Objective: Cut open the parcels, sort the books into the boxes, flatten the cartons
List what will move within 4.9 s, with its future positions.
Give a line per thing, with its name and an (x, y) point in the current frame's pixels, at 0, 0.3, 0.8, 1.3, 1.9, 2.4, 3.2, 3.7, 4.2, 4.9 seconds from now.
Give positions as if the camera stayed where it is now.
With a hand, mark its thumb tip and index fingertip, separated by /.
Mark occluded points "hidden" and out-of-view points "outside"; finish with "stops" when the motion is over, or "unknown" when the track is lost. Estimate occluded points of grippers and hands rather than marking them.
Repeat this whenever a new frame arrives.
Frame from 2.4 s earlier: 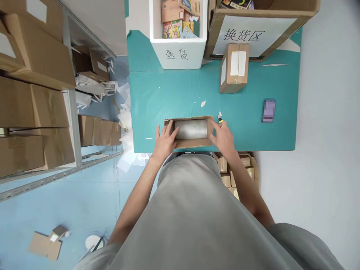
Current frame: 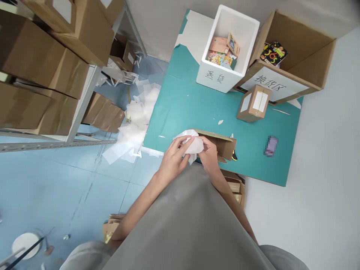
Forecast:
open brown cardboard carton: (217, 146) (217, 146) (210, 145) (209, 146) (210, 145) (207, 144) stops
white foam wrapping sheet: (190, 144) (142, 127) (97, 100) (124, 88) hidden hidden hidden hidden hidden hidden
green checkered book with numbers: hidden (201, 150) (201, 150) (203, 149) (204, 143) (215, 142) (223, 150) (233, 152) (312, 169) outside
left hand: (186, 153)/(197, 138) (129, 131)/(135, 119) (139, 110)/(140, 107) (197, 146)/(202, 147) (202, 146)/(203, 147) (202, 144)/(203, 145) (192, 143)/(192, 141) (207, 154)/(206, 140) (273, 135)/(306, 112) unknown
right hand: (192, 145)/(190, 140) (173, 147)/(172, 140) (199, 151)/(199, 147) (204, 152)/(202, 146) (207, 146)/(206, 145) (224, 152)/(220, 144) (234, 162)/(232, 156) (230, 151)/(227, 139) (240, 127)/(246, 103) outside/(343, 122)

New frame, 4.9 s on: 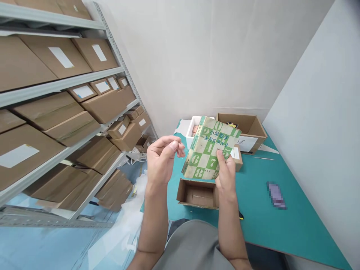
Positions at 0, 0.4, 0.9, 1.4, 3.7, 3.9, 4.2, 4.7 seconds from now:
green checkered book with numbers: (210, 149) (206, 150) (208, 147) (201, 154) (181, 155) (193, 153) (196, 149) (201, 148)
left hand: (177, 141)/(179, 142) (174, 142)/(176, 137) (203, 154)/(203, 146) (190, 146)/(190, 147) unknown
right hand: (220, 150)/(217, 143) (215, 150)/(212, 144) (209, 149)/(200, 154) (218, 149)/(208, 152) (175, 170)/(174, 171) (189, 159)/(194, 162) (209, 152)/(208, 149) (215, 152)/(214, 142)

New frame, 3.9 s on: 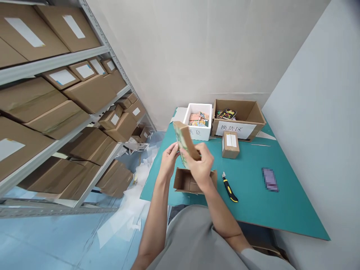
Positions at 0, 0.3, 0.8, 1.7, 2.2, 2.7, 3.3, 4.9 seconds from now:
open brown cardboard carton: (193, 181) (193, 181) (193, 181) (193, 181) (193, 181) (193, 181) (193, 181) (197, 174)
green checkered book with numbers: (186, 144) (191, 139) (196, 138) (190, 145) (197, 144) (209, 173) (222, 111) (222, 111)
right hand: (182, 150)/(187, 153) (203, 142)/(203, 139) (210, 142)/(210, 131) (209, 134)/(195, 143) (196, 142)/(192, 140) (218, 169)/(215, 166) (232, 134)/(230, 135) unknown

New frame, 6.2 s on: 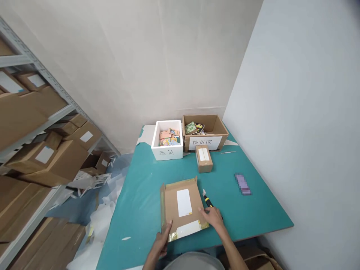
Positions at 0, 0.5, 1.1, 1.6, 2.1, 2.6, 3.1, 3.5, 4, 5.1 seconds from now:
open brown cardboard carton: (183, 208) (183, 208) outside outside hidden hidden hidden hidden hidden hidden
right hand: (198, 208)/(203, 215) (199, 219)/(199, 219) unknown

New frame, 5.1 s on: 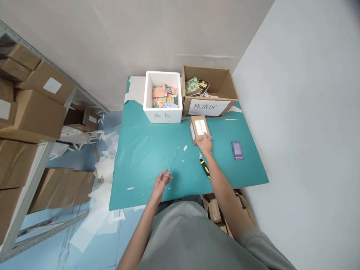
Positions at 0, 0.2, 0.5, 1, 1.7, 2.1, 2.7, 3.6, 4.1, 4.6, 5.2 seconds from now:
small taped parcel with white labels: (200, 129) (184, 144) (172, 173) (173, 169) (172, 168) (172, 174) (171, 179) (172, 175) (172, 177) (174, 179) (183, 176)
left hand: (169, 173)/(167, 170) (160, 173)/(158, 169) (156, 189)/(151, 174) (157, 184)/(157, 177) (155, 183)/(156, 179) (154, 184)/(154, 181) (150, 185)/(151, 180) (154, 185)/(155, 183) (153, 186)/(153, 184) (154, 185)/(155, 182) (167, 184)/(168, 180)
right hand: (196, 141)/(204, 134) (187, 159)/(192, 148) (186, 187)/(186, 168) (184, 182)/(187, 175) (187, 181)/(186, 177) (188, 181)/(188, 177) (189, 181)/(188, 177) (189, 185)/(188, 182) (187, 184)/(188, 180) (185, 186)/(184, 180) (188, 186)/(191, 175)

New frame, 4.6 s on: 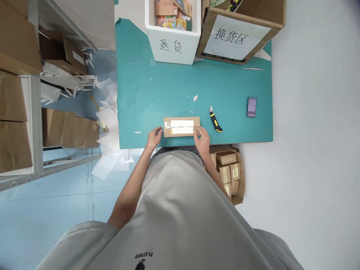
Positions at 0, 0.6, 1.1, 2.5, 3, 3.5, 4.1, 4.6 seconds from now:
small taped parcel with white labels: (182, 127) (192, 123) (180, 127) stops
black and yellow utility knife: (215, 121) (215, 121) (215, 121) (215, 121) (214, 118) (210, 119) (176, 128) (172, 127)
left hand: (162, 130)/(163, 128) (177, 127)/(177, 126) (169, 130)/(166, 126) (164, 128)/(161, 125) stops
right hand: (196, 131)/(194, 126) (201, 128)/(204, 121) (190, 134)/(190, 128) (193, 129)/(193, 126) (215, 125)/(217, 120) (209, 125)/(213, 118) (176, 131)/(175, 129) (171, 130)/(172, 127)

